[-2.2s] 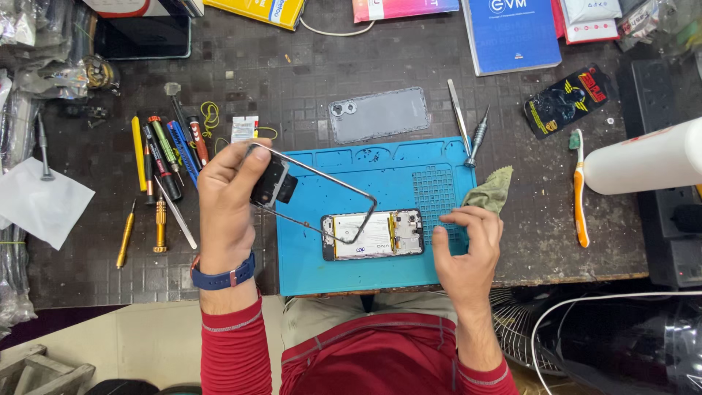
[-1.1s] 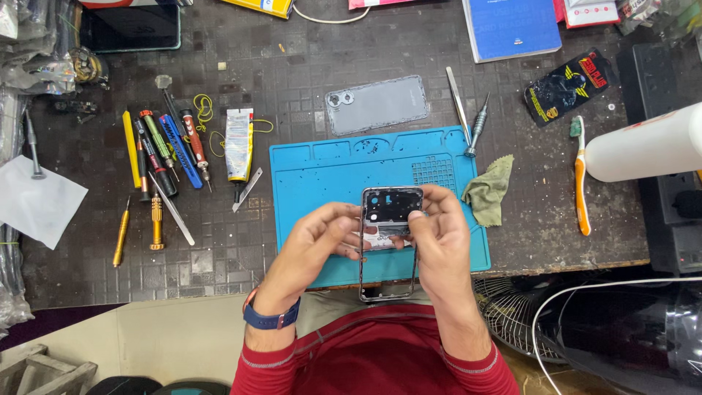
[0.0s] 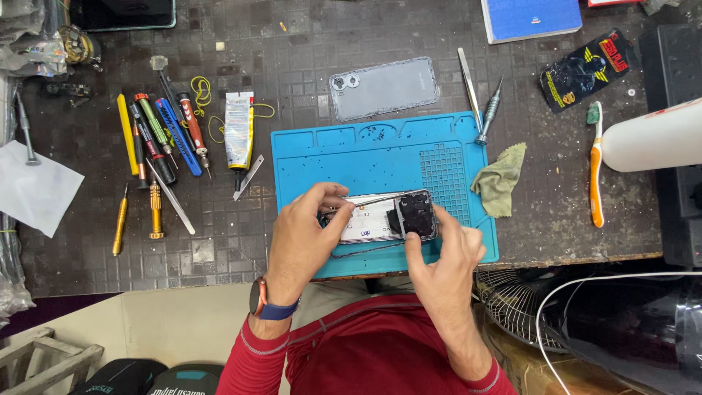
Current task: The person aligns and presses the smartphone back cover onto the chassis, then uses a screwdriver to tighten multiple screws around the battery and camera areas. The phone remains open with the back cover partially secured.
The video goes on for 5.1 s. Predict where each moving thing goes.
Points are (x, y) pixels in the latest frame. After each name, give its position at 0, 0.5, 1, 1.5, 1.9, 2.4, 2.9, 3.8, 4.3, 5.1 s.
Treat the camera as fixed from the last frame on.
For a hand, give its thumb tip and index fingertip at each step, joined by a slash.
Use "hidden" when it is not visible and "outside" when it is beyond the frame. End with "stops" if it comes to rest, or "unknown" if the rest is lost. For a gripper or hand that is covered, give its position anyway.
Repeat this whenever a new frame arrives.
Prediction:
phone housing frame with black camera cover: (378, 224) (381, 217) (381, 216) (380, 214) (378, 217) (378, 219) (377, 219) (377, 214) (376, 199) (373, 203)
open smartphone with white battery: (375, 219) (379, 217) (380, 216) (380, 215) (378, 217) (377, 220) (375, 220) (375, 216) (373, 206) (369, 203)
left hand: (350, 204)/(343, 190) (355, 200)/(350, 192) (357, 196)/(352, 187) (373, 210)/(368, 185) (386, 230)/(383, 184) (385, 233)/(386, 187) (393, 239)/(386, 188) (387, 236)/(386, 193) (389, 222)/(386, 198) (349, 227)/(361, 207)
right hand: (410, 239)/(433, 208) (411, 236)/(439, 201) (411, 235)/(434, 198) (410, 232)/(434, 197) (401, 237)/(430, 202) (391, 246)/(428, 200) (388, 241)/(418, 191) (415, 233)/(405, 206) (422, 208)/(405, 197) (409, 215)/(398, 207)

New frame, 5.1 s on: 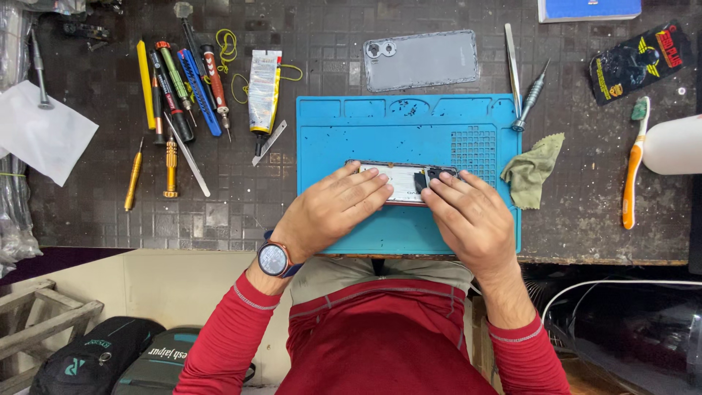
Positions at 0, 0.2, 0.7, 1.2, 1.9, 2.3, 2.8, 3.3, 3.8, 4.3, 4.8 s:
phone housing frame with black camera cover: (399, 184) (402, 184) (423, 183) (417, 187) (404, 204) (406, 210) (424, 210) (422, 214) (421, 211) (431, 211) (431, 207)
open smartphone with white battery: (399, 184) (402, 184) (423, 183) (417, 187) (404, 205) (406, 210) (424, 210) (422, 214) (421, 211) (431, 212) (431, 209)
left hand: (370, 207)/(386, 188) (374, 207)/(388, 187) (348, 159)/(354, 145) (365, 172)/(376, 159) (370, 203)/(381, 193) (385, 216)/(387, 198) (398, 210)/(400, 202) (398, 213)/(399, 205) (401, 210)/(400, 204) (399, 210)/(400, 202) (399, 206)/(400, 192)
right hand: (435, 201)/(426, 191) (442, 199)/(430, 187) (457, 203)/(446, 202) (429, 218)/(438, 197) (427, 204)/(433, 197) (423, 211)/(430, 202) (456, 212)/(462, 198) (445, 222)/(451, 205) (438, 212)/(445, 205) (479, 214)/(460, 197) (475, 207)/(462, 197)

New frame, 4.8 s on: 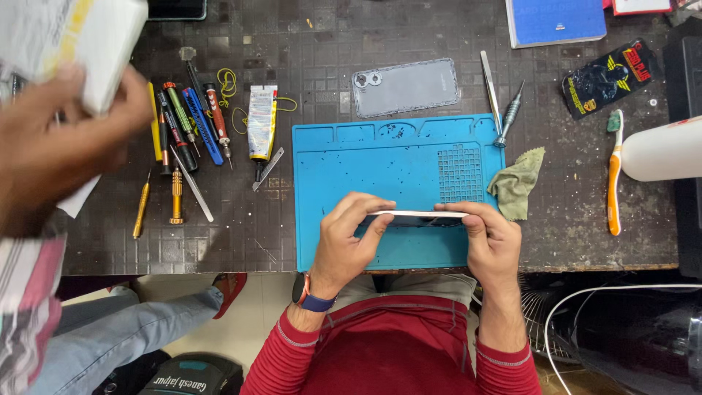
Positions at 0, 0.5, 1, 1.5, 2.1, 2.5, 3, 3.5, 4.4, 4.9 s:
phone housing frame with black camera cover: (421, 217) (430, 237) (433, 223) (429, 222) (423, 217) (407, 211) (420, 217) (426, 213) (424, 215) (416, 213)
open smartphone with white battery: (421, 219) (430, 237) (433, 223) (429, 222) (423, 217) (407, 212) (420, 217) (426, 213) (424, 215) (416, 213)
left hand: (390, 217)/(390, 204) (378, 227)/(389, 221) (367, 207)/(388, 209) (368, 206)/(369, 198) (389, 225)/(387, 216) (366, 216)/(366, 205) (411, 222)/(414, 210) (412, 218)/(413, 207) (411, 222)/(414, 210) (375, 222)/(383, 200)
right hand: (463, 215)/(451, 207) (488, 195)/(474, 190) (472, 230)/(486, 195) (412, 241)/(406, 230) (405, 227)/(409, 216) (440, 216)/(448, 196) (437, 221)/(444, 213) (448, 220)/(463, 203) (439, 221)/(451, 211) (440, 221)/(452, 217)

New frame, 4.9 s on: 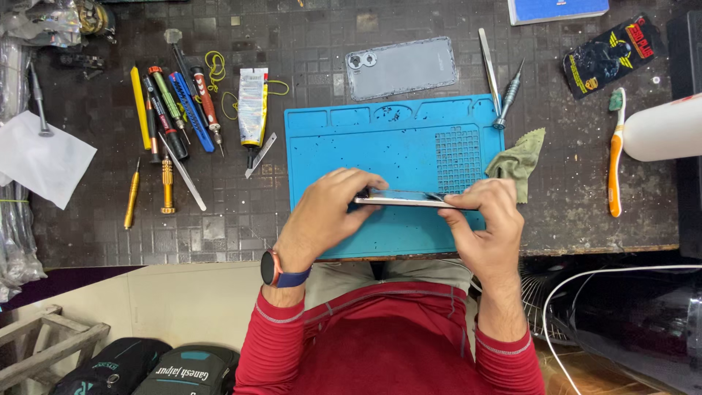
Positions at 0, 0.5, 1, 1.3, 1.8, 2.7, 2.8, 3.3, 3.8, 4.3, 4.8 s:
phone housing frame with black camera cover: (415, 200) (420, 207) (416, 206) (418, 204) (441, 202) (439, 200) (439, 200) (441, 196) (442, 196) (416, 194) (403, 194)
open smartphone with white battery: (415, 200) (420, 207) (416, 206) (418, 204) (441, 202) (439, 200) (439, 200) (441, 196) (442, 196) (416, 194) (403, 194)
left hand: (373, 210)/(381, 187) (412, 222)/(403, 197) (421, 228)/(419, 209) (420, 225)/(413, 213) (413, 207)/(415, 193) (428, 210)/(427, 196) (431, 208)/(429, 196) (431, 203)/(427, 193) (424, 205)/(420, 190) (385, 206)/(383, 188) (392, 202)/(390, 188)
right hand: (439, 207)/(452, 203) (428, 204)/(447, 187) (433, 223)/(447, 210) (428, 219)/(443, 216) (497, 199)/(497, 190) (454, 203)/(461, 195) (452, 202)/(460, 196) (451, 202)/(465, 191) (468, 202)/(478, 189) (421, 204)/(429, 191) (407, 200)/(414, 191)

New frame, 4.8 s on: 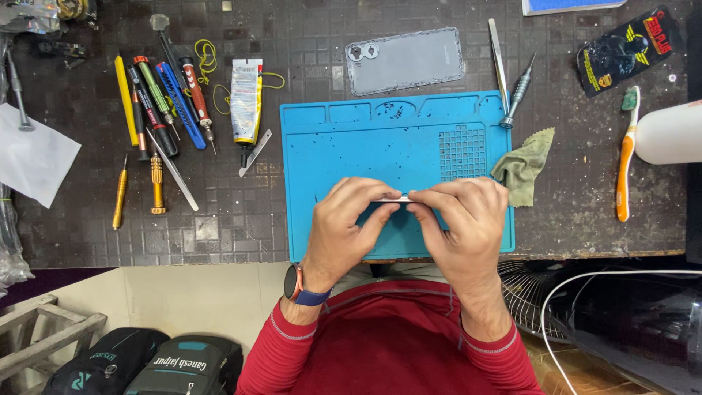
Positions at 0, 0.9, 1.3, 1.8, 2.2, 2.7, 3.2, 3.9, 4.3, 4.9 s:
phone housing frame with black camera cover: (406, 200) (423, 236) (420, 231) (421, 234) (418, 234) (417, 231) (419, 229) (423, 220) (413, 219) (414, 216)
open smartphone with white battery: (406, 200) (423, 232) (420, 226) (421, 234) (418, 234) (417, 231) (419, 229) (423, 220) (413, 219) (414, 216)
left hand: (393, 208)/(392, 193) (428, 253)/(408, 237) (423, 251)/(406, 235) (424, 253)/(417, 228) (421, 245)/(413, 232) (418, 241)/(407, 229) (413, 245)/(383, 193) (408, 236)/(408, 213) (413, 230)/(412, 214) (413, 225)/(410, 210)
right hand: (410, 206)/(417, 198) (441, 229)/(451, 216) (447, 225)/(457, 214) (425, 241)/(445, 228) (419, 238)/(439, 233) (427, 239)/(455, 225) (448, 241)/(467, 228) (440, 227)/(457, 207) (424, 221)/(433, 213) (425, 215)/(436, 208)

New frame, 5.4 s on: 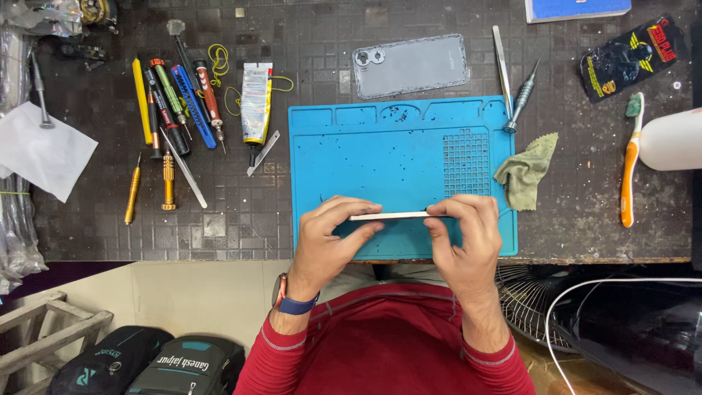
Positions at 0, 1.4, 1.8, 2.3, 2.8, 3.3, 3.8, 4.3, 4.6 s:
phone housing frame with black camera cover: (401, 215) (413, 246) (403, 231) (397, 212) (394, 212) (392, 212) (397, 215) stops
open smartphone with white battery: (401, 215) (413, 246) (400, 231) (395, 212) (391, 212) (389, 212) (394, 215) stops
green cleaning cloth: (525, 171) (525, 171) (525, 171) (525, 171) (525, 171) (525, 171) (530, 177) (563, 160) (586, 137)
left hand: (380, 227)/(376, 206) (409, 276)/(397, 264) (344, 245)/(367, 236) (341, 236)/(360, 223) (329, 238)/(353, 227) (341, 229)/(353, 223) (346, 227)/(355, 223) stops
right hand: (426, 217)/(437, 209) (450, 240)/(451, 231) (421, 243)/(424, 249) (412, 235)/(415, 235) (410, 239)/(410, 230) (410, 241)/(408, 229) (486, 212)/(512, 194) (589, 179)/(598, 170) (592, 153)/(604, 146)

